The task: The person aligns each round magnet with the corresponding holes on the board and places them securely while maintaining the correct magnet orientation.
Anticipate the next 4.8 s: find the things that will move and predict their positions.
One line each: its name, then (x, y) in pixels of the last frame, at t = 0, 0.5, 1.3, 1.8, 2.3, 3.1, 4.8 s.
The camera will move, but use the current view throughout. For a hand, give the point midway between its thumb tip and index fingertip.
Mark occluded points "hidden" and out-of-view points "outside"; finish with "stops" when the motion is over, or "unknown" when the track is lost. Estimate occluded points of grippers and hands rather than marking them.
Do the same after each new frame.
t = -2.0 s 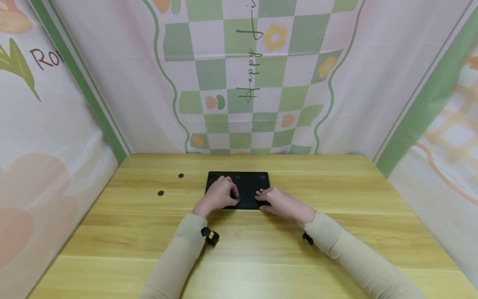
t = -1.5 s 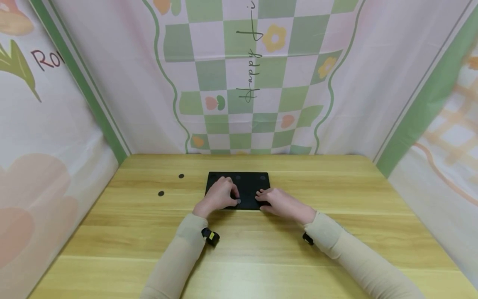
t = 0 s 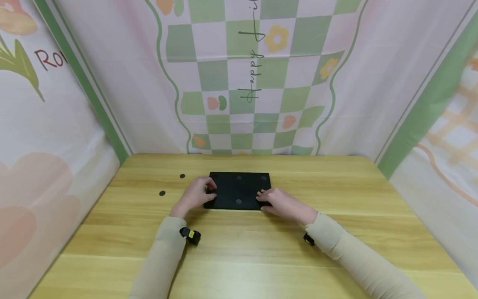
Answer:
left hand: (226, 192) (216, 190) (202, 190) (193, 191) (183, 191) (174, 192) (173, 193)

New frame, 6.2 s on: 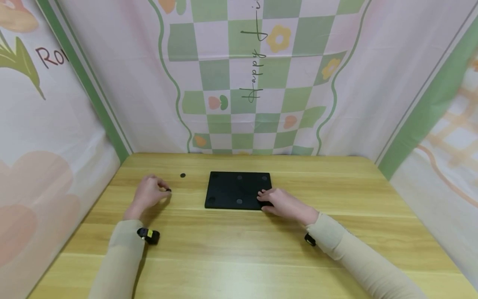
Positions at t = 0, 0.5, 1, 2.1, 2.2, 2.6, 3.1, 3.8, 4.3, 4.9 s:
round black magnet: (169, 190) (173, 189) (178, 190) (189, 191) (190, 192) (194, 192) (198, 193) (205, 196) (210, 197) (211, 198)
left hand: (180, 192) (183, 192) (188, 191) (199, 193) (201, 193) (205, 194) (209, 195) (216, 197) (221, 198) (223, 200)

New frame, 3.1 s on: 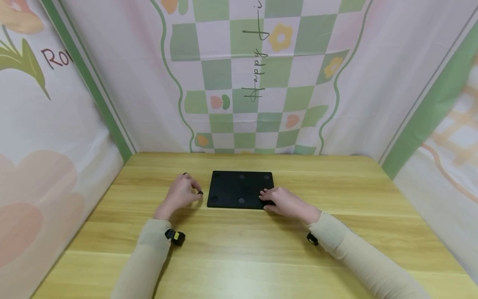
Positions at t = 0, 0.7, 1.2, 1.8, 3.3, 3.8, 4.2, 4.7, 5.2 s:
round black magnet: (200, 193) (207, 195) (212, 196) (214, 198) stops
left hand: (211, 194) (218, 196) (223, 197) (225, 199) (216, 194) (206, 187) (200, 185) (197, 181) (195, 178)

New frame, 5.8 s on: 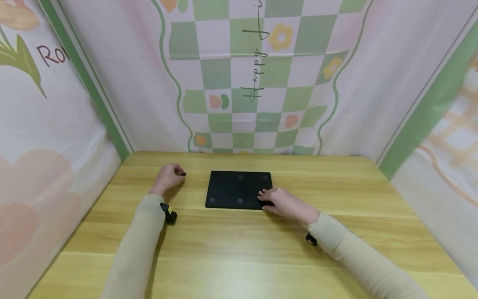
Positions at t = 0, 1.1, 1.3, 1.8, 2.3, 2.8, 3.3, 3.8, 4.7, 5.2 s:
round black magnet: (183, 174) (184, 174) (185, 174) (184, 174) (187, 171) (193, 171) (199, 171) (205, 172) (212, 173) (215, 174)
left hand: (194, 176) (195, 175) (195, 175) (195, 175) (198, 173) (204, 173) (211, 173) (216, 174) (222, 174) (224, 175)

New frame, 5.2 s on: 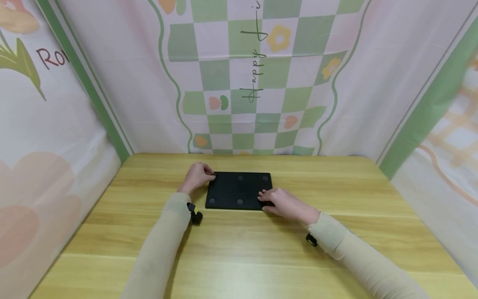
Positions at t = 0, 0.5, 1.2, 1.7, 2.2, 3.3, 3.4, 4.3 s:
left hand: (224, 176) (226, 176) (226, 176) (226, 176) (223, 175) (214, 169) (213, 168) (211, 172)

